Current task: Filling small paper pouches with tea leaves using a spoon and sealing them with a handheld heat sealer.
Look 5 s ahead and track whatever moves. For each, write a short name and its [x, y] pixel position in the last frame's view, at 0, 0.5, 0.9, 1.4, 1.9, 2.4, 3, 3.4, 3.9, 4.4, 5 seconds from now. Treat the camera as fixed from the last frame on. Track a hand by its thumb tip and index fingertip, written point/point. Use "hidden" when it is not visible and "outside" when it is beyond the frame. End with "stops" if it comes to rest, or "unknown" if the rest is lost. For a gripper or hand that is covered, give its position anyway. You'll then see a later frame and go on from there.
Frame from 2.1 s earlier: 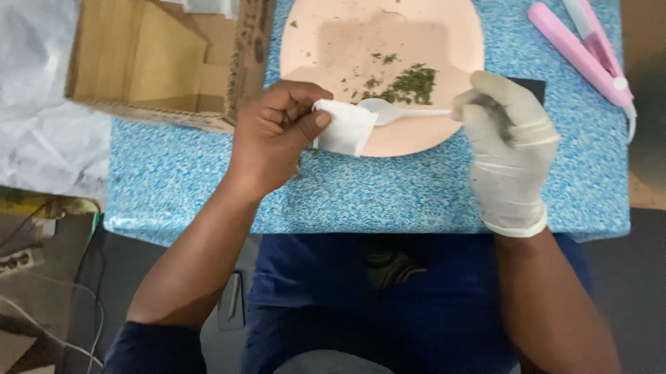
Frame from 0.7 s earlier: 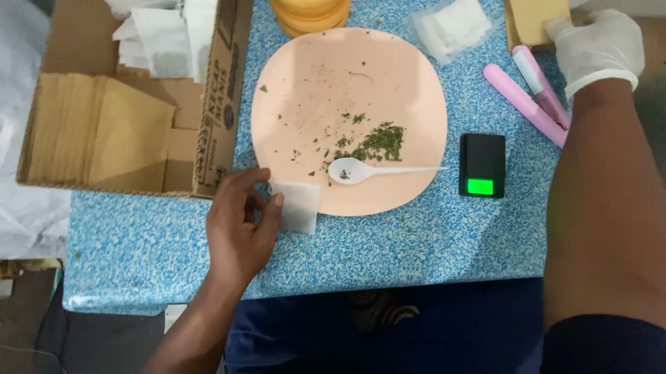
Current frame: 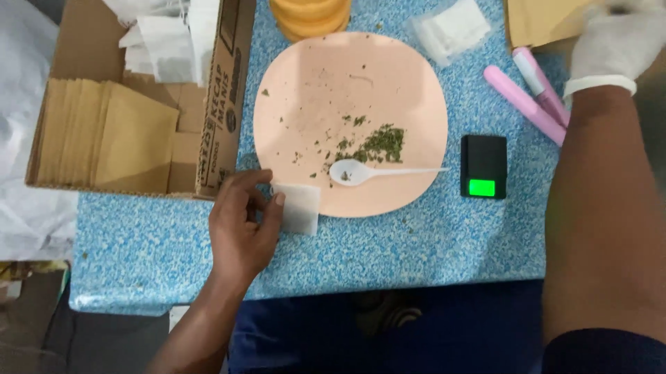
white filled tea bag: [297, 209] [292, 262] stops
brown kraft paper pouch: [546, 19] [559, 24] [384, 114] [376, 102] [373, 101] [366, 105] [368, 113] [368, 116] [367, 115] [343, 127] [346, 114]
left hand: [277, 198]/[270, 178] [276, 204]/[267, 183] [341, 192]/[339, 169] [393, 171]/[390, 140] [376, 171]/[384, 144] [375, 176]/[375, 145] [370, 177]/[376, 156] [370, 177]/[376, 153] [364, 164]/[370, 162] [363, 164]/[354, 175] [356, 147]/[348, 158]
right hand: [603, 14]/[601, 6] outside/[623, 18] [441, 122]/[438, 109] [416, 145]/[397, 120] [415, 155]/[395, 124] [391, 157]/[385, 128] [395, 160]/[390, 131] [395, 159]/[388, 130] [370, 173]/[376, 136] [391, 157]/[388, 155] [381, 155]/[376, 147]

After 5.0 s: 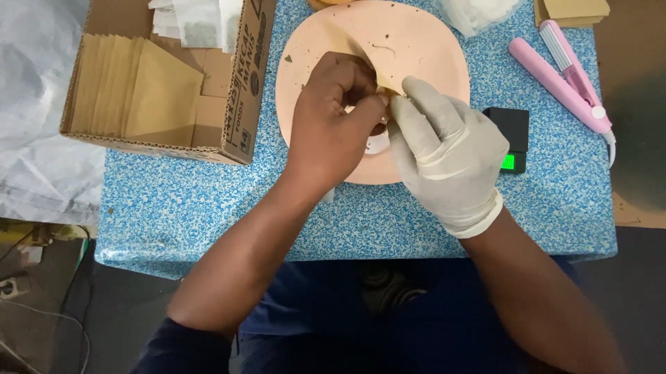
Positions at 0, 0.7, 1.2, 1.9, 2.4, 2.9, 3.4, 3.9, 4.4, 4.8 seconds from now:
brown kraft paper pouch: [369, 68] [367, 62] [392, 55] [387, 64] [390, 81] [397, 85] [379, 101] [385, 133] [389, 129] [373, 102]
left hand: [379, 99]/[371, 109] [393, 98]/[382, 107] [373, 73]/[311, 7] [360, 68]/outside [352, 71]/[360, 55] [347, 82]/[351, 77] [353, 147]/[376, 43] [375, 171]/[412, 94] [380, 155]/[420, 91] [355, 128]/[397, 65]
right hand: [402, 110]/[398, 100] [413, 98]/[410, 90] [439, 82]/[438, 75] [416, 91]/[427, 58] [416, 104]/[418, 69] [416, 111]/[414, 69] [436, 104]/[416, 100] [432, 119]/[428, 52] [415, 111]/[423, 77] [404, 110]/[394, 108]

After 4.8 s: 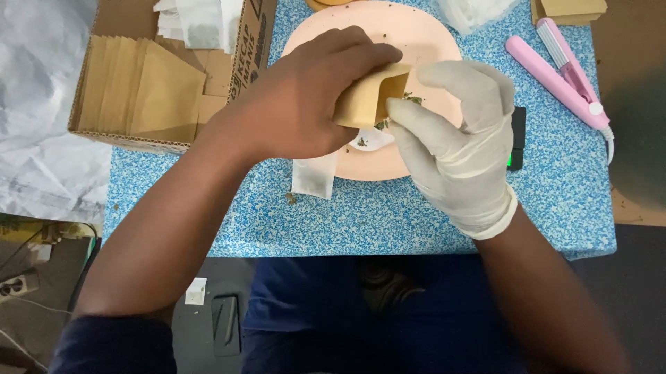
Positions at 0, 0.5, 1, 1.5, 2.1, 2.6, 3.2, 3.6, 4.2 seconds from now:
brown kraft paper pouch: [369, 98] [378, 122] [385, 94] [395, 91] [397, 91] [396, 93] [377, 102] [377, 130] [379, 139]
left hand: [352, 123]/[393, 61] [371, 143]/[407, 89] [330, 98]/[379, 43] [338, 97]/[375, 43] [334, 83]/[373, 33] [329, 74]/[368, 30] [327, 119]/[368, 27] [349, 157]/[399, 79] [356, 166]/[396, 98]
right hand: [398, 105]/[389, 103] [388, 128]/[383, 139] [400, 116]/[398, 118] [392, 119]/[390, 105] [391, 118]/[386, 97] [388, 115]/[376, 93] [386, 116]/[354, 103] [382, 130]/[365, 92] [396, 134]/[374, 108]

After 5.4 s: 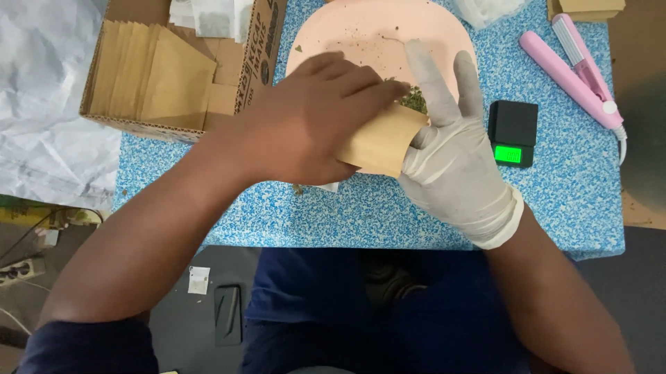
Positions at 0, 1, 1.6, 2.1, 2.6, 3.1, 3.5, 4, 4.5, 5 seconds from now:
white filled tea bag: [327, 187] [327, 187] [302, 168] [379, 149] [409, 127] [418, 124] [412, 153] [411, 157] [405, 158] [401, 161]
brown kraft paper pouch: [383, 139] [244, 183] [227, 196] [312, 164] [346, 136] [356, 164] [360, 177] [356, 173] stops
left hand: [357, 169]/[400, 93] [250, 218]/[255, 131] [236, 233]/[241, 151] [313, 197]/[318, 125] [346, 165]/[344, 96] [357, 198]/[376, 133] [349, 216]/[380, 173] [345, 215]/[391, 164] stops
right hand: [402, 135]/[385, 123] [320, 144]/[318, 120] [311, 136]/[305, 139] [419, 119]/[404, 108] [441, 89]/[443, 81] [465, 96]/[481, 78] [467, 115]/[457, 118] [457, 122]/[450, 123] [454, 128]/[455, 131] [440, 129]/[441, 134]

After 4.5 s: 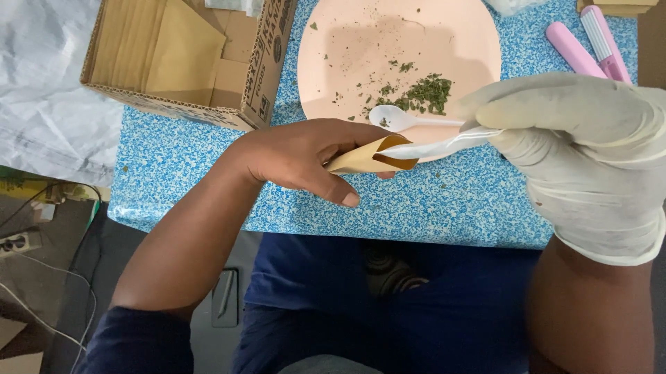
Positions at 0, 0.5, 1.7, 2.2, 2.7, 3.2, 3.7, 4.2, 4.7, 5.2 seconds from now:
white filled tea bag: [437, 146] [432, 149] [423, 122] [425, 120] [418, 122] hidden hidden hidden hidden hidden
brown kraft paper pouch: [370, 156] [372, 157] [386, 137] [390, 124] [388, 123] [389, 129] [414, 108] [417, 104] [420, 106] [414, 105]
left hand: [360, 202]/[407, 148] [361, 203]/[411, 148] [373, 180]/[425, 140] [375, 170]/[413, 149] [376, 169]/[426, 133] [375, 176]/[414, 135] [364, 116]/[418, 74] [360, 95]/[410, 65] [358, 93]/[409, 63] [366, 98]/[410, 68]
right hand: [489, 117]/[489, 121] [473, 117]/[474, 123] [429, 112]/[427, 95] [443, 110]/[443, 93] [433, 122]/[429, 112] [409, 152]/[410, 140] [434, 109]/[445, 119] [432, 127]/[432, 81] [444, 138]/[444, 54] [423, 122]/[425, 102]

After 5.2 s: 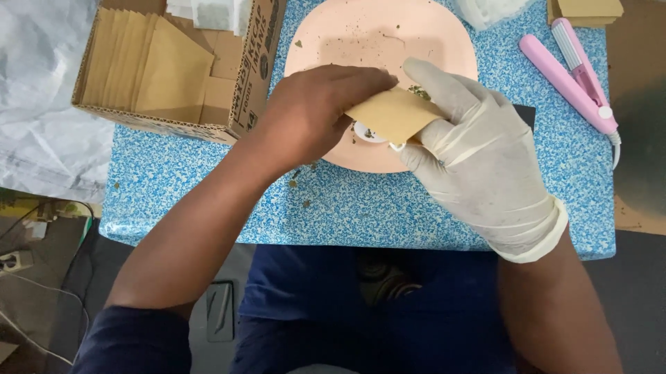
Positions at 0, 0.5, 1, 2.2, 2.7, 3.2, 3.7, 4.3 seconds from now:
brown kraft paper pouch: [394, 113] [387, 100] [403, 105] [384, 109] [382, 110] [389, 103] [384, 98] [385, 98]
left hand: [349, 108]/[388, 79] [334, 101]/[377, 64] [356, 109]/[394, 75] [352, 109]/[383, 86] [349, 113]/[382, 86] [344, 107]/[385, 77] [336, 105]/[380, 73] [351, 104]/[381, 73]
right hand: [401, 129]/[402, 111] [410, 125]/[422, 123] [406, 112]/[399, 124] [466, 94]/[444, 117] [412, 122]/[409, 113] [414, 121]/[410, 111] [426, 122]/[416, 100] [454, 96]/[440, 115]

